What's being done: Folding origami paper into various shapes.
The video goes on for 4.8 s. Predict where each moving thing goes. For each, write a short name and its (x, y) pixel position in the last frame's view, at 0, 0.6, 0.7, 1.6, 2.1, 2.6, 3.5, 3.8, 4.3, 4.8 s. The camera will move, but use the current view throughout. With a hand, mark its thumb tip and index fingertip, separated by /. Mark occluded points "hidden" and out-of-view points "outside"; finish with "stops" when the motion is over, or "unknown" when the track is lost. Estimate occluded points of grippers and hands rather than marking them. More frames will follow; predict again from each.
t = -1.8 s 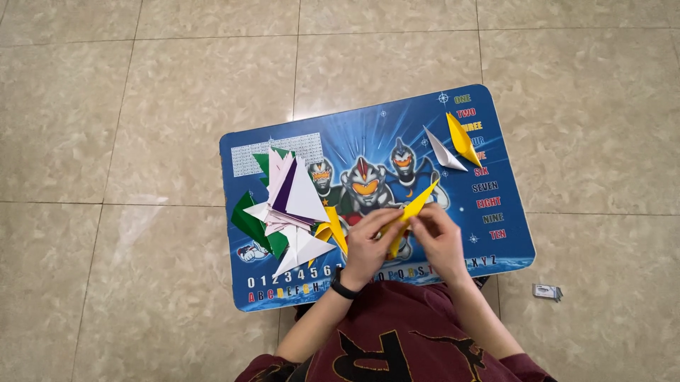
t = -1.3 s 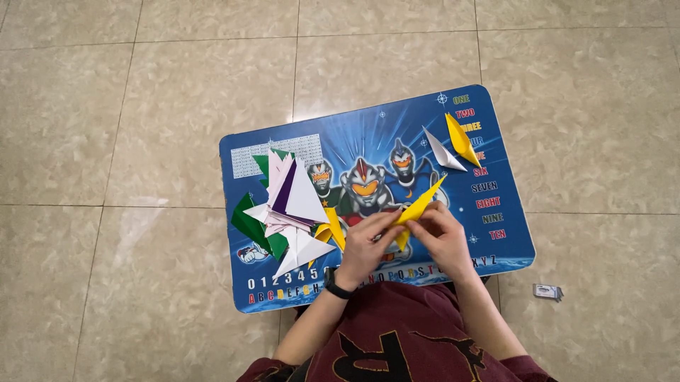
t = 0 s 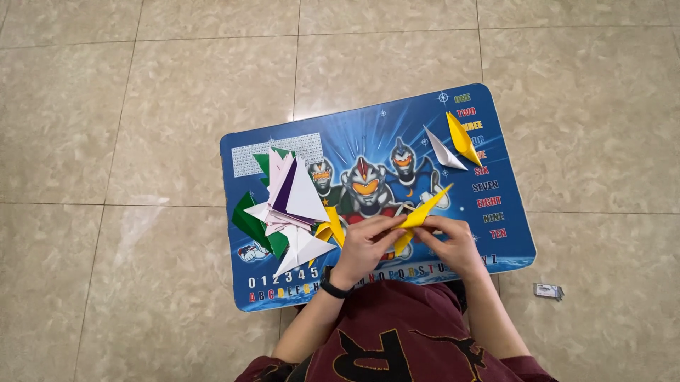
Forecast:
yellow folded paper petal: (421, 213) (418, 212) (421, 212) (437, 219) (438, 223) (436, 221) (432, 226) (432, 228) (433, 218) (439, 208)
left hand: (403, 231)/(406, 217) (404, 241)/(409, 238) (407, 242)/(408, 239) (409, 232)/(408, 226) (406, 231)/(405, 223) (406, 232)/(406, 224) (405, 232)/(403, 225) (405, 235)/(405, 228) (406, 233)/(405, 228) (402, 224)/(400, 216)
right hand: (414, 232)/(414, 228) (417, 232)/(414, 226) (417, 236)/(414, 231) (419, 230)/(418, 240) (414, 233)/(422, 251) (410, 235)/(417, 250) (416, 235)/(420, 248) (407, 238)/(411, 240) (411, 233)/(413, 229) (419, 217)/(421, 219)

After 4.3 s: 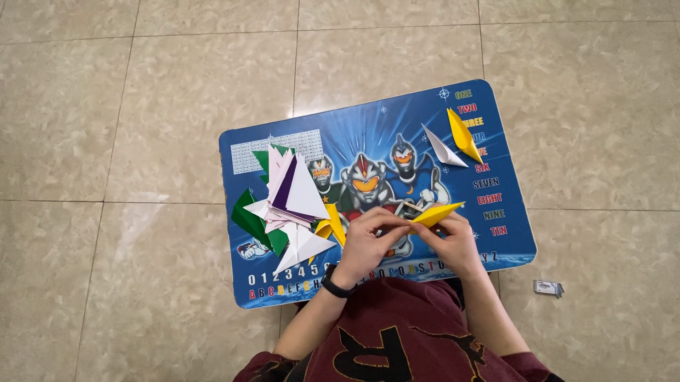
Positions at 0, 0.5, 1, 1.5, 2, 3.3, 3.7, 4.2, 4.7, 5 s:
yellow folded paper petal: (436, 214) (441, 204) (442, 198) (439, 196) (438, 198) (419, 197) (429, 215) (431, 215) (431, 219) (435, 222)
cream stapler: (410, 210) (410, 210) (410, 210) (410, 210) (410, 210) (417, 222) (411, 221) (413, 222) (417, 226) (422, 227)
left hand: (408, 229)/(407, 224) (404, 220)/(402, 212) (385, 201)/(396, 199) (403, 206)/(400, 198) (404, 205)/(402, 199) (384, 205)/(382, 201) (391, 217)/(389, 210) (392, 220)/(393, 214) (395, 225)/(395, 219) (386, 223)/(394, 217)
right hand: (413, 229)/(415, 224) (421, 213)/(424, 215) (427, 203)/(424, 205) (417, 207)/(419, 204) (413, 210)/(418, 202) (405, 248)/(415, 214) (404, 250)/(413, 218) (407, 251)/(414, 221) (407, 246)/(418, 225) (410, 243)/(422, 227)

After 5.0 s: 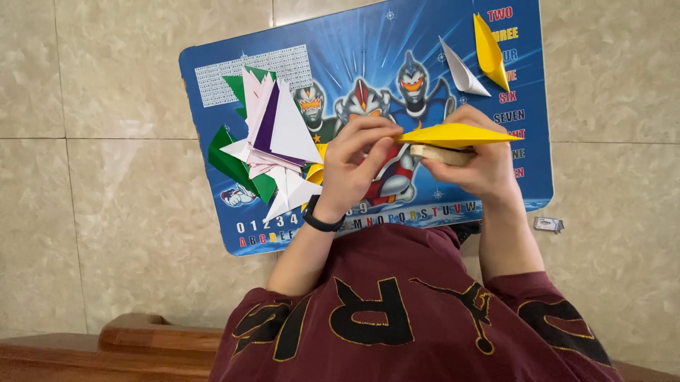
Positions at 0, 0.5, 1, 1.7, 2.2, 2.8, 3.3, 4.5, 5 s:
yellow folded paper petal: (453, 135) (414, 111) (411, 115) (437, 115) (395, 132) (376, 133) (385, 129) (405, 110) (406, 109)
yellow nested paper petals: (490, 53) (490, 53) (490, 53) (490, 53) (490, 53) (490, 53) (505, 41) (418, 110) (417, 110)
cream stapler: (441, 153) (443, 158) (411, 170) hidden hidden (413, 171) stops
left hand: (389, 137)/(398, 129) (386, 135)/(386, 118) (387, 143)/(385, 126) (409, 156)/(420, 131) (415, 162)/(408, 152) (393, 150)/(389, 165) (398, 146)/(401, 157) (425, 141)/(427, 147) (418, 135)/(423, 145)
right hand: (416, 158)/(433, 136) (422, 177)/(422, 131) (411, 168)/(418, 142) (414, 151)/(416, 146) (414, 151)/(417, 117) (511, 64)/(522, 52) (484, 73)/(498, 59) (432, 123)/(433, 113) (428, 126)/(432, 113)

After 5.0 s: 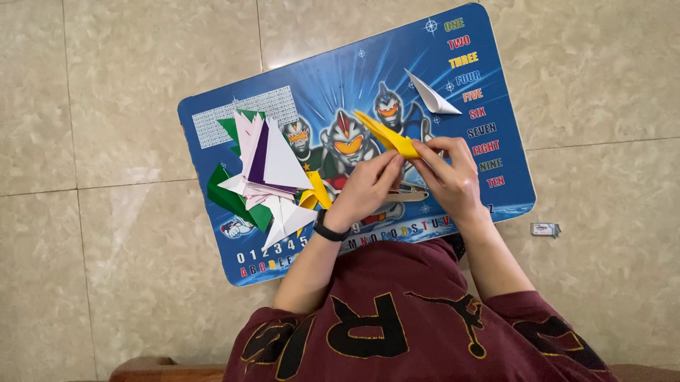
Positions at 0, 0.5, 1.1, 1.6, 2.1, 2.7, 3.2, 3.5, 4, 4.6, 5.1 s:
yellow folded paper petal: (387, 138) (380, 135) (463, 75) (462, 84) (462, 84) hidden hidden hidden hidden hidden hidden
yellow nested paper petals: (392, 136) (386, 132) (463, 75) stops
yellow paper with white back: (317, 189) (317, 189) (317, 189) (327, 200) (348, 193) (378, 162) (376, 143) (377, 146) (377, 152) (374, 162) (380, 163)
left hand: (403, 160)/(409, 168) (397, 158)/(405, 154) (365, 167)/(372, 149) (330, 195)/(320, 189) (338, 196)/(343, 182) (369, 156)/(367, 154) (382, 167)/(377, 147) (386, 170)/(386, 153) (383, 171)/(379, 148) (377, 166)/(374, 156) (370, 165)/(372, 162)
right hand: (413, 152)/(414, 141) (407, 153)/(409, 141) (467, 103)/(483, 84) (476, 147)/(474, 137) (455, 155)/(452, 146) (385, 167)/(385, 163) (381, 163)/(380, 160) (386, 161)/(387, 160) (383, 161)/(382, 158) (380, 170)/(377, 167) (386, 163)/(386, 154)

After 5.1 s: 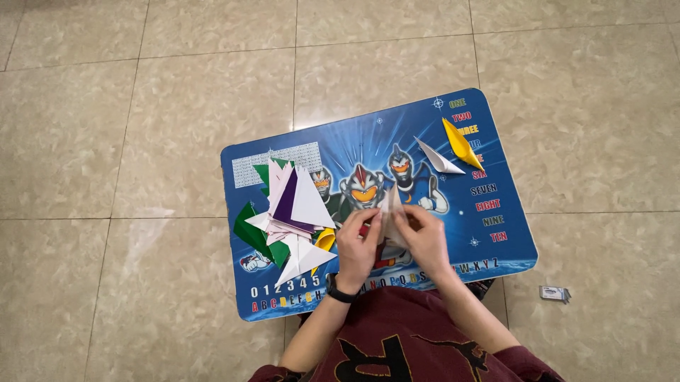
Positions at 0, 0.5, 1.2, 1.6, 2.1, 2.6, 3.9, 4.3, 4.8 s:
yellow paper with white back: (390, 213) (393, 217) (392, 226) (397, 223) (387, 219) (362, 212) (373, 218) (374, 224) (394, 251)
yellow folded paper triangle: hidden hidden hidden hidden (371, 262) (371, 262) (376, 214) (375, 224) (393, 250)
left hand: (381, 215)/(382, 213) (390, 214)/(381, 216) (379, 209)/(387, 207) (387, 212)/(395, 207) (382, 207)/(372, 191) (351, 206)/(356, 206) (377, 225)/(378, 215) (370, 227)/(378, 222) (389, 232)/(392, 234)
right hand: (394, 217)/(395, 210) (395, 210)/(397, 212) (397, 214)/(397, 212) (399, 213)/(414, 198) (390, 213)/(407, 192) (402, 234)/(399, 218) (384, 246)/(379, 236) (379, 256)/(375, 243) (391, 224)/(393, 210)

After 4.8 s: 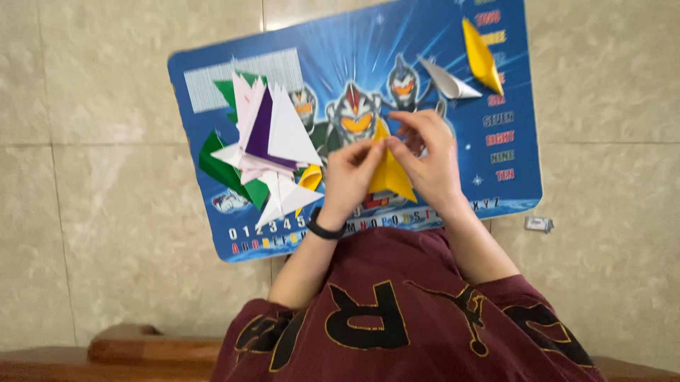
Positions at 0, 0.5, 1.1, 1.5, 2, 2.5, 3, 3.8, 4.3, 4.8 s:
yellow paper with white back: (388, 168) (397, 167) (397, 150) (403, 136) (410, 140) (399, 124) (409, 130) (406, 135) (413, 145) (409, 146)
yellow folded paper triangle: (388, 168) (397, 167) (397, 150) (403, 137) (410, 141) (400, 126) (409, 132) (407, 137) (414, 147) (410, 147)
left hand: (382, 145)/(386, 146) (395, 149)/(395, 145) (391, 147)/(389, 139) (378, 142)/(374, 127) (393, 154)/(389, 136) (379, 142)/(374, 132) (389, 152)/(386, 145) (386, 149)/(384, 138) (393, 167)/(401, 152) (397, 175)/(404, 174)
right hand: (386, 136)/(389, 116) (385, 122)/(386, 130) (417, 100)/(410, 107) (419, 114)/(417, 116) (421, 121)/(414, 119) (418, 136)/(423, 127) (394, 148)/(395, 134) (398, 145)/(397, 139) (410, 144)/(406, 137) (403, 150)/(399, 147)

